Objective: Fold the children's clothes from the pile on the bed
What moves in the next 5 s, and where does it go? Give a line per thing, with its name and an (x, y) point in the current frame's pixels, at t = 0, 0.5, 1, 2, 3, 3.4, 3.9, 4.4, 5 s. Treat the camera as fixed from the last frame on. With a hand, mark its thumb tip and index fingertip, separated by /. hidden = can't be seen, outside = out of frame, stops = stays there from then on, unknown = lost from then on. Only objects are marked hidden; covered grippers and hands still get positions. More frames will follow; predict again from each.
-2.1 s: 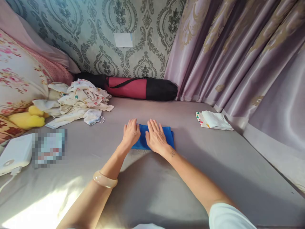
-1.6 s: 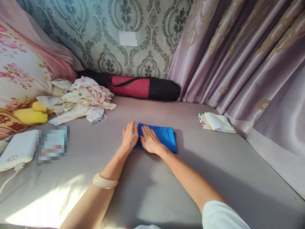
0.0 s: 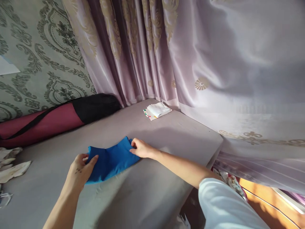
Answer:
folded blue cloth: (112, 162) (160, 130) (173, 123) (161, 127) stops
white baby shirt with blue trim: outside outside outside outside outside outside outside outside (26, 171)
left hand: (96, 154)/(90, 155) (149, 138)/(152, 134) (123, 154)/(120, 148) (123, 153)/(120, 146) outside (14, 195)/(21, 194) (70, 162)/(73, 169) (41, 144)/(56, 145) (20, 148)/(34, 145)
right hand: (130, 151)/(132, 147) (176, 121)/(171, 124) (187, 118)/(183, 117) (153, 126)/(153, 121) (112, 145)/(112, 140) stops

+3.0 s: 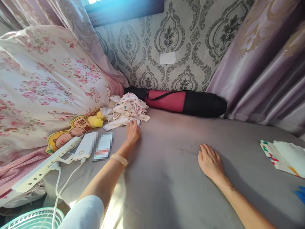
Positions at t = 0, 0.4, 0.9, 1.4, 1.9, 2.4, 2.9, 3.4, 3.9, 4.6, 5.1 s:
white baby shirt with blue trim: (134, 123) (137, 126) (155, 138) (201, 156) (186, 143) (218, 149) (220, 148) (216, 150) (205, 146) (182, 139) (183, 147)
cream baby garment: (116, 123) (116, 123) (132, 129) (150, 130) (150, 130) (144, 127) (111, 114) (115, 124) stops
left hand: (139, 129)/(138, 124) (144, 133)/(144, 134) (182, 145)/(177, 149) (197, 128)/(199, 133) (175, 118)/(179, 120) (162, 133)/(159, 124) (138, 109)/(138, 113) (197, 139)/(194, 135) (178, 124)/(173, 129) (159, 123)/(164, 119) (149, 121)/(155, 118)

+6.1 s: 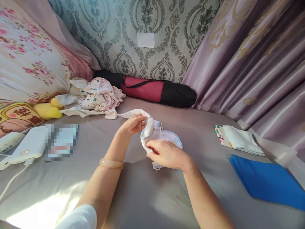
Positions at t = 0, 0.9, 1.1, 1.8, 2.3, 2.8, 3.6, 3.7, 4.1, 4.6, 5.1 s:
white baby shirt with blue trim: (157, 135) (166, 143) (175, 138) (181, 130) (172, 136) (174, 118) (181, 136) (176, 137) (177, 122) (181, 126) (180, 115)
left hand: (149, 119)/(147, 117) (173, 131)/(172, 128) (179, 130)/(171, 121) (163, 119)/(162, 118) (153, 99)/(150, 99) (156, 90)/(152, 91) (156, 96)/(152, 97) (159, 98)/(156, 97) (161, 98)/(157, 97) (163, 94)/(158, 93) (161, 85)/(157, 85)
right hand: (152, 152)/(153, 156) (178, 128)/(176, 132) (189, 116)/(187, 118) (212, 117)/(209, 116) (204, 113)/(202, 115) (207, 106)/(203, 106) (226, 119)/(215, 117) (219, 119)/(211, 118) (214, 114)/(207, 113) (211, 108)/(204, 107) (223, 97)/(216, 96)

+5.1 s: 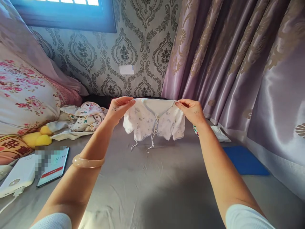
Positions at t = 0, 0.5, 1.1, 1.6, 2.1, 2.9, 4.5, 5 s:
white baby shirt with blue trim: (154, 120) (155, 137) (152, 155) (152, 153) (151, 151) stops
left hand: (137, 102)/(135, 102) (126, 108)/(125, 104) (137, 131)/(135, 133) (139, 129)/(138, 130) (140, 129)/(138, 131) (123, 137)/(119, 139) unknown
right hand: (176, 104)/(175, 103) (188, 112)/(185, 109) (165, 130)/(166, 133) (164, 130)/(164, 132) (162, 131)/(163, 133) (175, 145)/(177, 144) (191, 139)/(190, 136) (140, 134)/(139, 132)

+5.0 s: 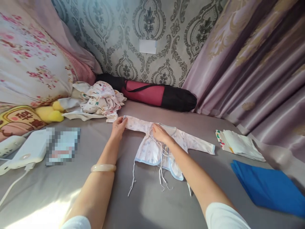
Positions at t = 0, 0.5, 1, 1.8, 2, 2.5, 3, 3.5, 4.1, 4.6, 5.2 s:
left hand: (129, 118)/(128, 119) (124, 120)/(124, 120) (152, 132)/(153, 134) (159, 155)/(159, 155) (159, 154)/(159, 154) (165, 155)/(165, 159) (166, 160)/(163, 158) (158, 156)/(158, 158) (164, 153)/(165, 149) (168, 138)/(167, 137) (176, 145)/(176, 141)
right hand: (153, 128)/(152, 125) (148, 130)/(151, 124) (168, 145)/(168, 149) (169, 159)/(169, 162) (170, 157)/(170, 158) (166, 149)/(168, 151) (171, 139)/(168, 140) (167, 138)/(165, 137) (173, 152)/(175, 142) (179, 166)/(181, 154) (184, 148)/(179, 145)

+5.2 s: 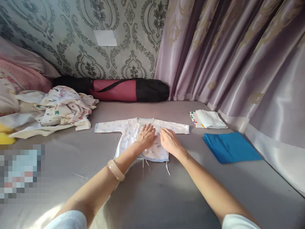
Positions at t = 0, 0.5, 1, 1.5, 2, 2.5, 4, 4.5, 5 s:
left hand: (154, 134)/(155, 130) (138, 130)/(142, 128) (141, 130)/(143, 128) (142, 129)/(145, 129) (142, 131)/(144, 130) (144, 130)/(143, 131) (115, 123)/(113, 122) (99, 126)/(95, 128) (102, 122)/(95, 121)
right hand: (161, 135)/(158, 133) (148, 125)/(144, 125) (149, 126)/(146, 126) (149, 127)/(145, 126) (150, 128)/(147, 127) (147, 126)/(146, 123) (169, 123)/(168, 119) (184, 125)/(185, 124) (183, 124)/(183, 122)

